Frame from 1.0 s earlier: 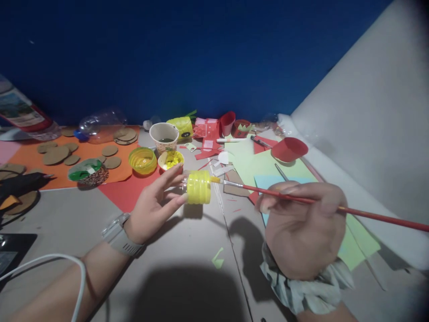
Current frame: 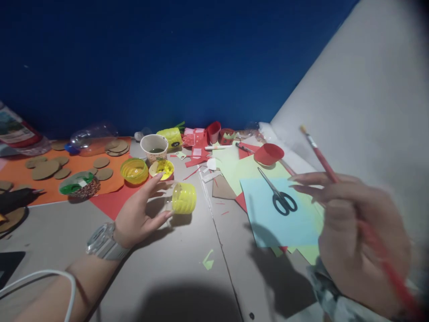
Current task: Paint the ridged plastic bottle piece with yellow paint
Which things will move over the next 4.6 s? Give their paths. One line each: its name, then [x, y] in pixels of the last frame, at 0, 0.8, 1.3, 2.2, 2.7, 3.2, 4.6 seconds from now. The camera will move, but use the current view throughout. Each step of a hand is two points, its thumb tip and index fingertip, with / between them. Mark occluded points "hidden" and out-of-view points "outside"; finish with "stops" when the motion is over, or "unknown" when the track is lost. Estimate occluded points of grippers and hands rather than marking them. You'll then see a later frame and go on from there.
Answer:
yellow ridged plastic bottle piece: [182, 199] [158, 176] [110, 164] [180, 219] [184, 215] stops
red paintbrush: [352, 210] [324, 250] [206, 274] [254, 224] [274, 219] [292, 206] [270, 202]
light blue paper sheet: [278, 213] [291, 201] [200, 228] [195, 233] stops
left hand: [172, 208]/[164, 170] [141, 183]/[126, 147] [68, 170]/[59, 131] [182, 234]/[181, 188] [181, 206]/[190, 183] [177, 214]/[188, 183] [178, 223]/[191, 187]
right hand: [313, 192]/[304, 195] [314, 214]/[296, 203] [181, 283]/[175, 240] [228, 183]/[215, 178] [253, 177]/[235, 166] [240, 185]/[237, 201] [232, 189]/[229, 208]

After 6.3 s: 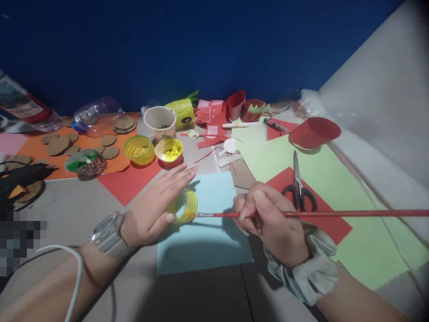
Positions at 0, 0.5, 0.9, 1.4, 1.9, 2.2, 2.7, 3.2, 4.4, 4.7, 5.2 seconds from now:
yellow ridged plastic bottle piece: [184, 206] [196, 215] [198, 216] [200, 216] [187, 216] [184, 217] stops
red paintbrush: [310, 214] [352, 188] [367, 188] outside [325, 227] [320, 224] [313, 227] [304, 232] [262, 269] [252, 278] [262, 272]
left hand: [178, 222]/[199, 173] [195, 222]/[218, 192] [223, 204]/[217, 176] [185, 280]/[206, 174] [174, 309]/[206, 179] [174, 305]/[206, 180] [179, 298]/[205, 181] [182, 306]/[208, 182] [174, 318]/[208, 185] [175, 316]/[209, 185] [177, 310]/[209, 184]
right hand: [251, 188]/[248, 217] [302, 152]/[298, 182] [320, 151]/[326, 168] [313, 171]/[294, 207] [256, 198]/[244, 228] [262, 192]/[249, 220] [260, 200]/[249, 229] [255, 204]/[245, 234] [251, 261]/[235, 265] [243, 279]/[229, 285] unknown

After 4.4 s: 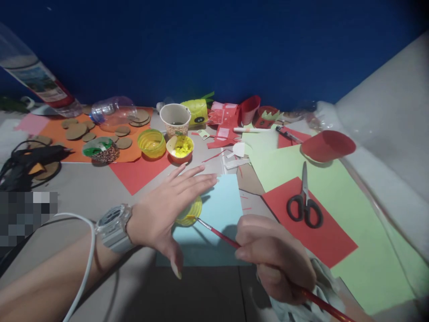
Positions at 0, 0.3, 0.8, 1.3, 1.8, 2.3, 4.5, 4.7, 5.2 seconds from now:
red paintbrush: [268, 265] [257, 272] [268, 268] [280, 263] [279, 261] [277, 265] [281, 258] [271, 268] [284, 261]
left hand: [180, 299]/[217, 183] [180, 297]/[218, 183] [182, 293]/[218, 182] [184, 291]/[217, 182] [182, 292]/[217, 183] [176, 297]/[213, 171] [180, 296]/[221, 173] [183, 294]/[221, 175] [178, 297]/[220, 175]
right hand: [258, 257]/[242, 259] [250, 272]/[234, 277] unknown

